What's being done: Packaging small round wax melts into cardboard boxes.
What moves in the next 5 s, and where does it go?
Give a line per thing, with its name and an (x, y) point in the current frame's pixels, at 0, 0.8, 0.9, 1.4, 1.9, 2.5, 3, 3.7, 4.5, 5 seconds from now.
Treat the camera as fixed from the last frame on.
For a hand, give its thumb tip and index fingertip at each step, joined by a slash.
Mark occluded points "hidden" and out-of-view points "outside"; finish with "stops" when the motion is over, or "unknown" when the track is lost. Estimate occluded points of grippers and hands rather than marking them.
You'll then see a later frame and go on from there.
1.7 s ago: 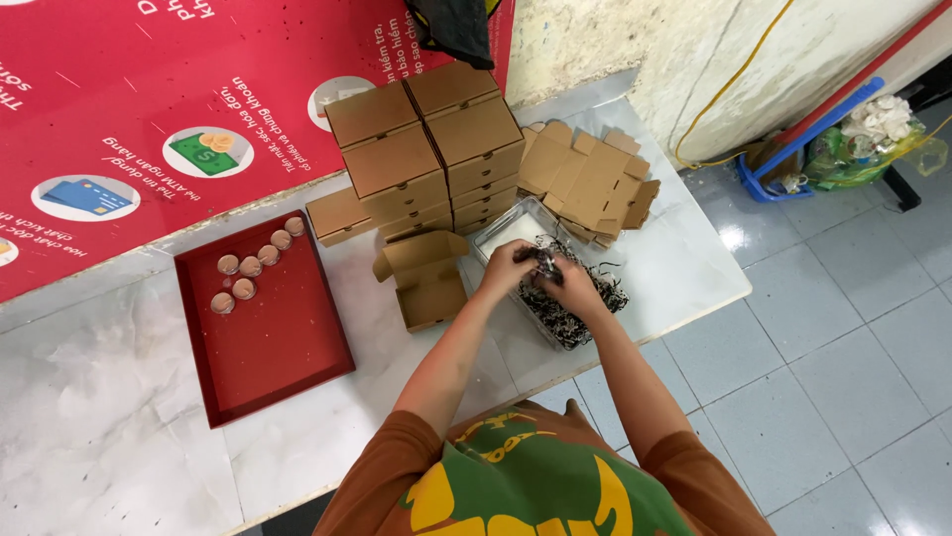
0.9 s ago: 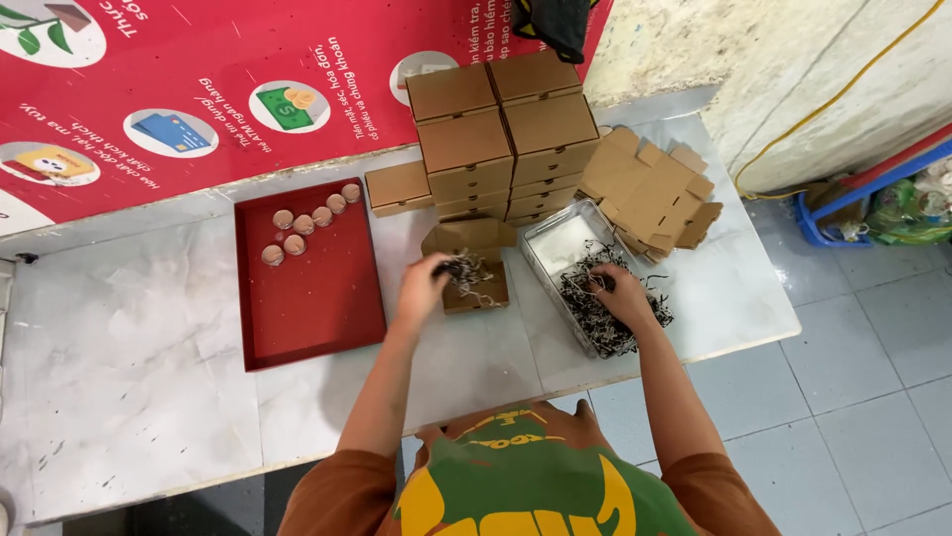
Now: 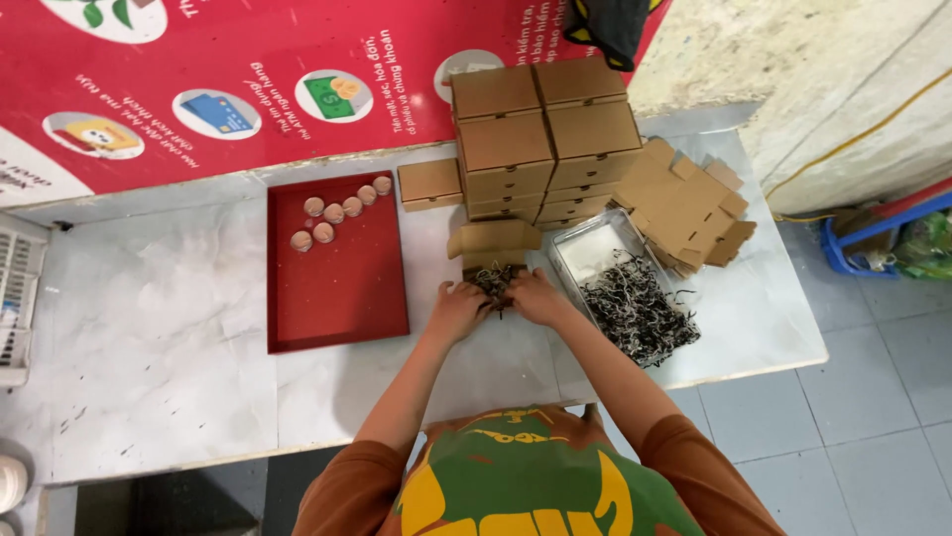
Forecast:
clump of black and white shredded paper: (494, 283) (498, 293) (493, 287) (500, 294) (505, 290) (497, 291) (494, 298) (508, 299) (487, 299) (487, 299)
small clear plastic bag: hidden hidden hidden hidden hidden hidden hidden (603, 246) (533, 252) (446, 296)
left hand: (488, 312)/(486, 305) (489, 299)/(494, 281) (486, 301)/(487, 288) (501, 316)/(500, 313) (491, 307)/(491, 295) (497, 321)/(495, 306) (501, 323)/(490, 312) (501, 306)/(502, 288) (502, 271)/(506, 267) (430, 291)/(424, 270)
right hand: (516, 307)/(513, 301) (520, 291)/(513, 278) (511, 301)/(494, 288) (518, 294)/(505, 280) (531, 316)/(532, 310) (516, 302)/(505, 289) (513, 315)/(515, 313) (591, 247)/(598, 237) (552, 259)/(556, 239) (456, 288)/(458, 253)

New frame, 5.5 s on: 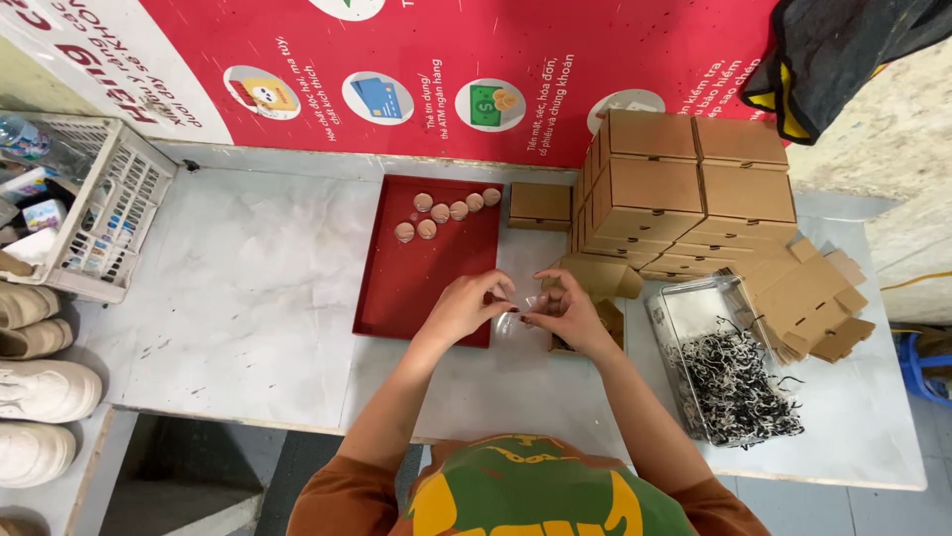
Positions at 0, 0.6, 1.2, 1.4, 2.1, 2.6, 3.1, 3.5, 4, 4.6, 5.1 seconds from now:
small clear plastic bag: (519, 313) (510, 324) (494, 328) (493, 317) (437, 261) (447, 259) (511, 290) (536, 315) (564, 302) (596, 324) (582, 329)
round pink wax melt: (458, 210) (458, 210) (458, 210) (458, 210) (453, 202) (466, 218) (506, 269) (529, 295) (561, 311) (597, 326) (587, 334)
left hand: (514, 306)/(509, 293) (505, 310)/(500, 293) (491, 318)/(489, 311) (485, 316)/(487, 310) (430, 274)/(428, 269) (441, 269)/(438, 264) (503, 312)/(508, 304) (526, 320)/(529, 313) (548, 306)/(549, 296) (571, 318)/(569, 317) (563, 333)/(546, 297)
right hand: (528, 318)/(535, 278) (520, 322)/(524, 309) (506, 322)/(511, 320) (501, 322)/(501, 304) (457, 217)/(456, 188) (471, 233)/(466, 205) (525, 282)/(502, 262) (546, 300)/(525, 285) (589, 319)/(579, 301) (628, 332)/(630, 324) (607, 338)/(634, 314)

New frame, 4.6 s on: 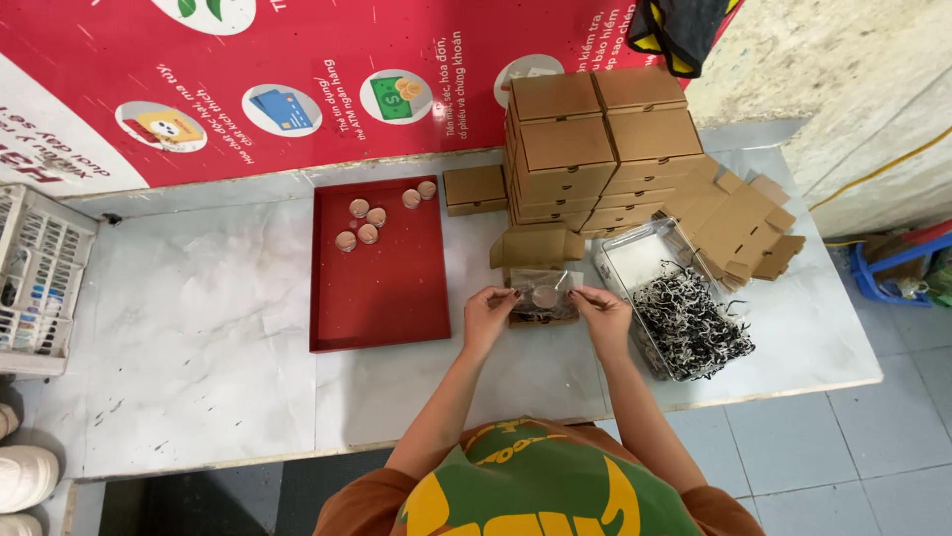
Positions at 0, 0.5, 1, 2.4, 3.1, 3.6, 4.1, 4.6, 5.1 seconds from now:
small cardboard box: (538, 286) (537, 293) (530, 306) (484, 290) (464, 233) (467, 179) stops
small clear plastic bag: (543, 295) (534, 303) (531, 317) hidden hidden hidden hidden hidden hidden
round pink wax melt: (544, 296) (540, 307) (532, 319) hidden hidden hidden hidden hidden hidden
small cardboard box: hidden hidden hidden hidden hidden hidden (725, 191) (737, 211) (732, 208)
left hand: (517, 294)/(516, 294) (517, 311)/(493, 280) (521, 346)/(500, 292) (460, 305)/(441, 272) (437, 248)/(422, 230) (448, 199)/(432, 177) (475, 242)/(457, 219) (636, 281)/(646, 275) (702, 274)/(707, 270)
right hand: (574, 296)/(575, 288) (560, 306)/(580, 278) (566, 295)/(561, 292) (523, 303)/(518, 273) (490, 239)/(485, 246) (484, 208)/(475, 207) (580, 258)/(561, 250) (704, 262)/(714, 248) (709, 263)/(710, 248)

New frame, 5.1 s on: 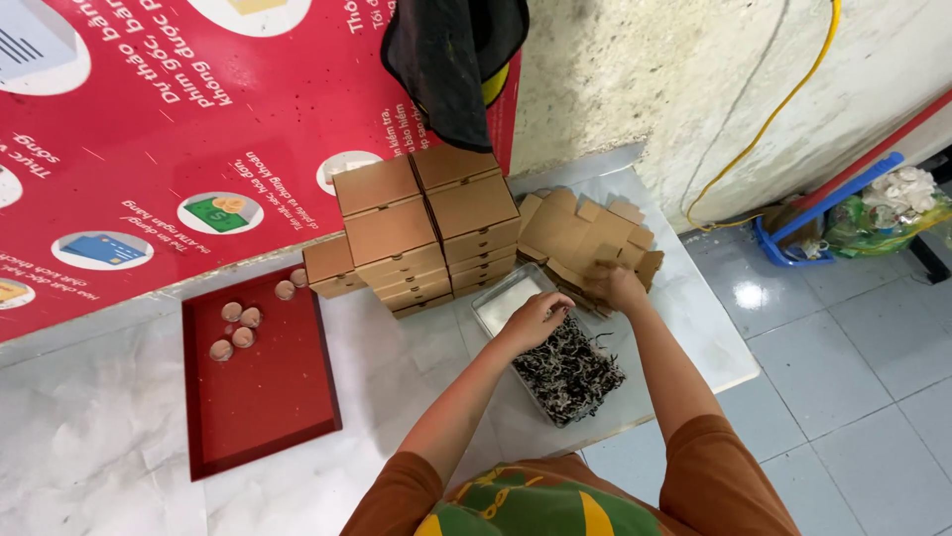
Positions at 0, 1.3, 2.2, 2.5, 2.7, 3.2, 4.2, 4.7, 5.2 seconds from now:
small cardboard box: (583, 241) (403, 382) (389, 404) (391, 399) (392, 401) (397, 382) (413, 384) (415, 372) (422, 349)
left hand: (564, 313)/(570, 306) (374, 396)/(357, 367) (377, 440)/(366, 376) (381, 438)/(373, 381) (381, 449)/(366, 382) (387, 441)/(369, 381) (400, 449)/(377, 393) (419, 413)/(368, 362) (422, 405)/(383, 341)
right hand: (589, 289)/(587, 274) (454, 379)/(450, 340) (443, 443)/(424, 365) (438, 424)/(425, 369) (440, 423)/(433, 360) (446, 400)/(437, 360) (440, 342)/(445, 347) (447, 354)/(444, 336) (543, 334)/(563, 322)

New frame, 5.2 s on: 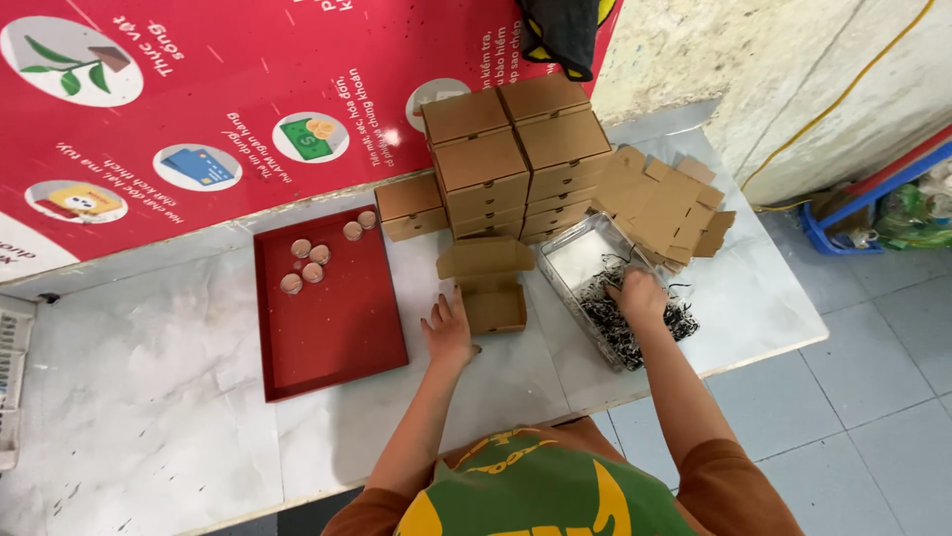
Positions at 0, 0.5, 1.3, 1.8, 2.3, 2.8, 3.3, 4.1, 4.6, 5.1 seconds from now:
clump of black and white shredded paper: (617, 286) (608, 286) (601, 283) (528, 267) (454, 279) (474, 291) (483, 308) (483, 309) (477, 321) (479, 321)
left hand: (483, 351)/(450, 286) (597, 308)/(596, 260) (597, 278)/(599, 270) (513, 260)/(517, 251) (434, 269)/(438, 256) (462, 285)/(466, 272) (466, 307)/(470, 281) (463, 323)/(467, 304) (469, 330)/(466, 297) (472, 326)/(469, 299)
right hand: (608, 289)/(628, 279) (618, 292)/(622, 268) (587, 298)/(612, 258) (623, 298)/(622, 277) (573, 286)/(580, 247) (483, 300)/(480, 285) (505, 301)/(498, 289) (512, 313)/(514, 308) (490, 322)/(484, 310) (505, 312)/(494, 305)

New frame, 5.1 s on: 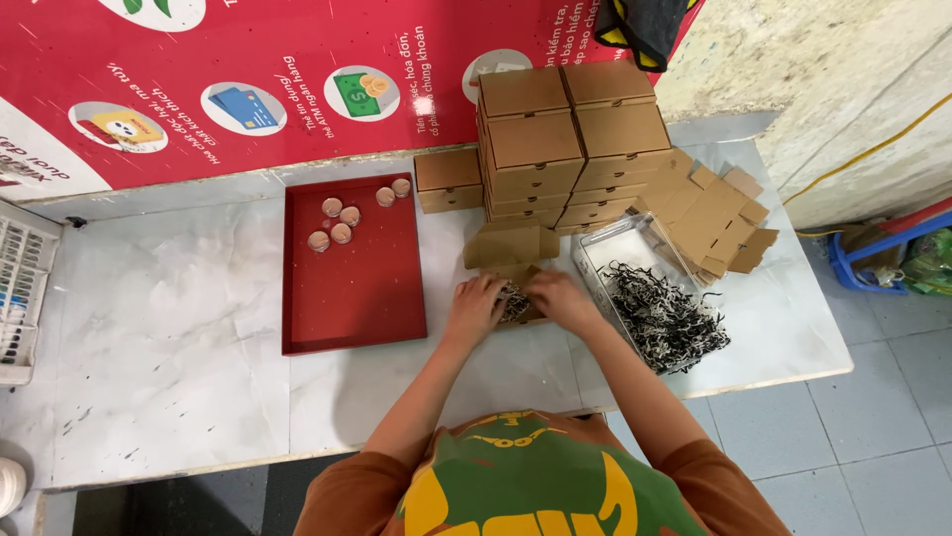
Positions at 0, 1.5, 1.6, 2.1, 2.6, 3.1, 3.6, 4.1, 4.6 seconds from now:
clump of black and white shredded paper: (512, 302) (521, 305) (523, 303) (534, 301) (538, 305) (539, 311) (523, 311) stops
small clear plastic bag: hidden hidden hidden hidden hidden (625, 257) (639, 233) (488, 275) (457, 280)
left hand: (504, 306)/(505, 279) (521, 316)/(519, 291) (520, 318)/(520, 301) (532, 314)/(530, 289) (548, 316)/(543, 286) (545, 323)/(541, 306) (542, 297)/(545, 272) (465, 267)/(476, 260) (448, 279)/(453, 274)
right hand: (538, 297)/(528, 289) (545, 309)/(532, 307) (572, 272)/(561, 261) (619, 276)/(634, 251) (608, 284)/(601, 269) (634, 258)/(628, 247) (643, 244)/(640, 238) (506, 299)/(506, 291) (480, 297)/(468, 267)

